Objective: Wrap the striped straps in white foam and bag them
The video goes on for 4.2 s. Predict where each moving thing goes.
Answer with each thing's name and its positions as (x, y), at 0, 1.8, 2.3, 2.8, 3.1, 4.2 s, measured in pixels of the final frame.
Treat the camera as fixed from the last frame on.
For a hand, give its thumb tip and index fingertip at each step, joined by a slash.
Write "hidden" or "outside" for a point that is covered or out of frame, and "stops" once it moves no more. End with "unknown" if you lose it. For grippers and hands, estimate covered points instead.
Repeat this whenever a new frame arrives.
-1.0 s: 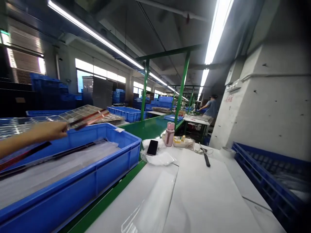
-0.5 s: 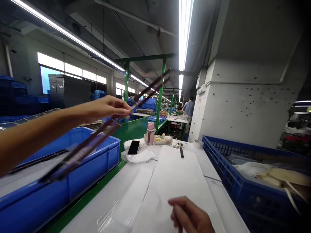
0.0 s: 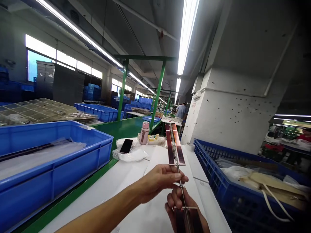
dark strap with orange stripes: (174, 144) hidden hidden (134, 127) (147, 129) (164, 92)
dark strap with orange stripes: (189, 221) hidden hidden hidden (190, 229) (144, 214)

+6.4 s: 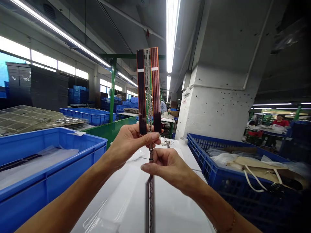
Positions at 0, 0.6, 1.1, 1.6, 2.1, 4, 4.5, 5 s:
dark strap with orange stripes: (149, 91) (154, 98) (155, 99) (155, 99) (156, 99) (153, 174) (155, 175) (149, 167)
dark strap with orange stripes: (150, 207) (151, 208) (157, 211) (152, 211) (151, 213) hidden hidden hidden
left hand: (159, 135)/(159, 134) (162, 136)/(162, 139) (162, 138)/(161, 140) (163, 139)/(162, 141) (164, 136)/(162, 138) (162, 192)/(164, 198) (162, 192)/(164, 197) (158, 184)/(161, 186)
right hand: (143, 167)/(157, 169) (145, 171)/(155, 175) (145, 171)/(161, 173) (144, 172)/(151, 177) (146, 174)/(156, 179) unknown

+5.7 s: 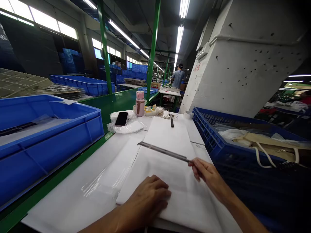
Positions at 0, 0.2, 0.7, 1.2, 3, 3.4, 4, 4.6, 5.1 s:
dark strap with orange stripes: (164, 151) (172, 139) (170, 144) (168, 150) (168, 150) (168, 150) (168, 150) (167, 148) (168, 143)
white foam sheet: (166, 162) (166, 162) (166, 162) (166, 162) (169, 173) (176, 167) (167, 162) (166, 168) (165, 170)
left hand: (167, 205)/(176, 200) (167, 204)/(176, 201) (167, 201)/(176, 196) (157, 190)/(166, 195) (125, 202)/(134, 197) (146, 143)/(144, 144) (156, 125)/(155, 126) (166, 135)/(165, 130) (157, 137)/(159, 138)
right hand: (194, 158)/(189, 166) (197, 146)/(194, 152) (194, 144)/(193, 146) (178, 202)/(173, 201) unknown

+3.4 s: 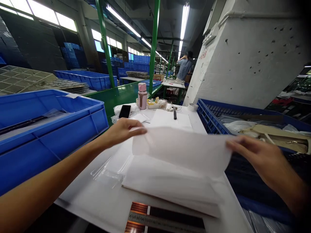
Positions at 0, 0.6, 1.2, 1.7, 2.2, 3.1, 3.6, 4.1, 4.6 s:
dark strap with orange stripes: (170, 139) (170, 139) (169, 138) (170, 133) (174, 140) (177, 157) (181, 158) (183, 151) (181, 147)
white foam sheet: (177, 155) (170, 153) (168, 159) (167, 160) (169, 163) (171, 168) (176, 165) (176, 155) (176, 148)
left hand: (147, 132)/(145, 133) (159, 117)/(157, 118) (168, 126)/(168, 121) (160, 128)/(161, 130) (163, 139)/(163, 137) (161, 146)/(162, 149) (164, 146)/(165, 149) (167, 152)/(170, 146) (169, 142)/(169, 142)

